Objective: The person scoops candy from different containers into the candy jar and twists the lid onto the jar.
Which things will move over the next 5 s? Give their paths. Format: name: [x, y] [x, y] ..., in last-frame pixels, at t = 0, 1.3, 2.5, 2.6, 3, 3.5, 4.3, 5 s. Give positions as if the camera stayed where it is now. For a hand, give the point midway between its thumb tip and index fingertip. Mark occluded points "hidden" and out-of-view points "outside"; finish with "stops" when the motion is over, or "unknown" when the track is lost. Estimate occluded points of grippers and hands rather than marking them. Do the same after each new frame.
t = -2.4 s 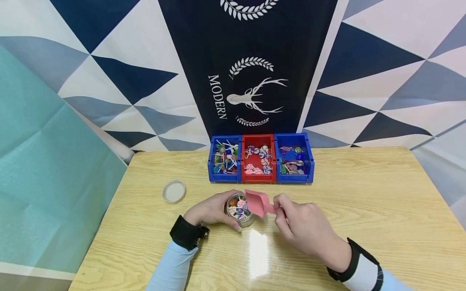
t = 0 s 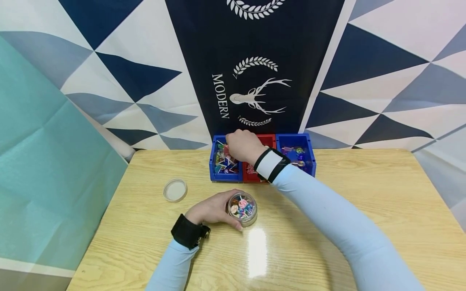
pink plastic scoop: [227, 151] [233, 156] [233, 152] [233, 152] [233, 150] [244, 148] [260, 194] [255, 205]
right hand: [237, 146] [253, 151] [252, 152] [253, 151] [255, 150] [268, 150] [292, 197] [283, 206]

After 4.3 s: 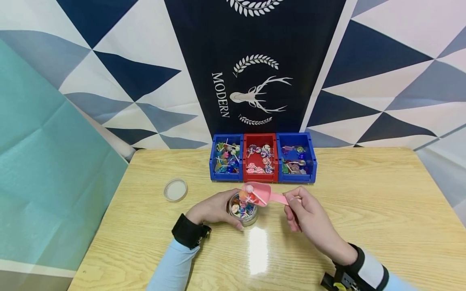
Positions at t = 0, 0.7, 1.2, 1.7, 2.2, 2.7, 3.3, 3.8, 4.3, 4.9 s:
pink plastic scoop: [261, 194] [255, 205] [261, 194] [259, 184] [262, 194] [257, 198] [250, 199] [252, 195] [260, 198] [249, 203]
right hand: [293, 197] [284, 206] [292, 197] [290, 186] [293, 189] [285, 194] [274, 205] [282, 197] [287, 197] [277, 200]

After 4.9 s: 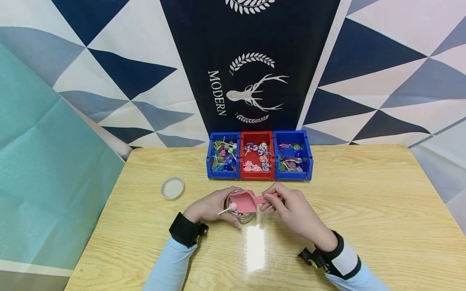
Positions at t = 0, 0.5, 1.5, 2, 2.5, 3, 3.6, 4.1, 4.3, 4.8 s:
pink plastic scoop: [245, 201] [252, 194] [242, 189] [239, 177] [228, 184] [243, 197] [251, 196] [247, 196] [249, 195] [242, 203]
right hand: [273, 197] [281, 190] [275, 187] [270, 178] [259, 173] [269, 178] [274, 180] [268, 199] [269, 196] [263, 207]

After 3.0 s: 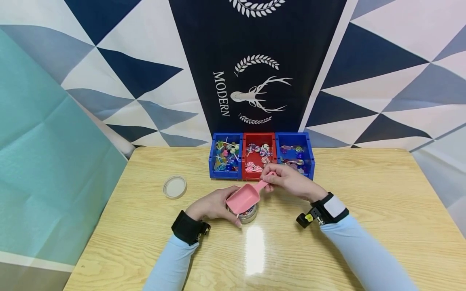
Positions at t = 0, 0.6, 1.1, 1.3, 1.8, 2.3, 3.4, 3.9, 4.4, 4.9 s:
pink plastic scoop: [245, 197] [254, 196] [249, 195] [251, 195] [245, 202] [240, 205] [249, 211] [247, 210] [242, 201] [249, 192]
right hand: [271, 179] [276, 181] [270, 199] [271, 196] [265, 206] [266, 210] [263, 208] [262, 201] [268, 184] [278, 180]

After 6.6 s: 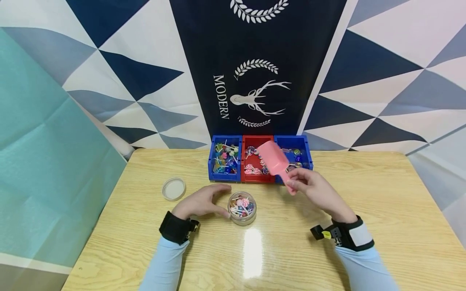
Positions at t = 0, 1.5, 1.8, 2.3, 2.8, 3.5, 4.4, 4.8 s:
pink plastic scoop: [275, 159] [297, 164] stops
round white jar lid: [173, 189] [179, 188] [179, 187] [191, 181] [202, 178] [221, 188] [240, 201] [242, 202]
left hand: [238, 200] [189, 188] [190, 186] [201, 178] [211, 176] [231, 188] [253, 211] [255, 213]
right hand: [294, 181] [310, 181] [314, 177] [305, 173] [271, 193] [252, 208] stops

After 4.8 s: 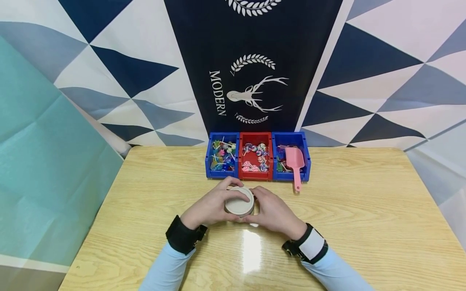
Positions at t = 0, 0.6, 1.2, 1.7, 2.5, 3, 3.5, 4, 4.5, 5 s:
round white jar lid: [239, 200] [240, 201] [245, 202] [251, 201] [251, 200] [256, 204] [255, 203] stops
clear round candy jar: [242, 212] [242, 213] [246, 215] [252, 216] [251, 216] [251, 219] [250, 217] stops
left hand: [253, 211] [254, 213] [259, 214] [263, 207] [260, 203] [256, 204] stops
right hand: [251, 207] [250, 208] [254, 208] [262, 198] [259, 199] [258, 206] [258, 204] [257, 202] [256, 212] [254, 208]

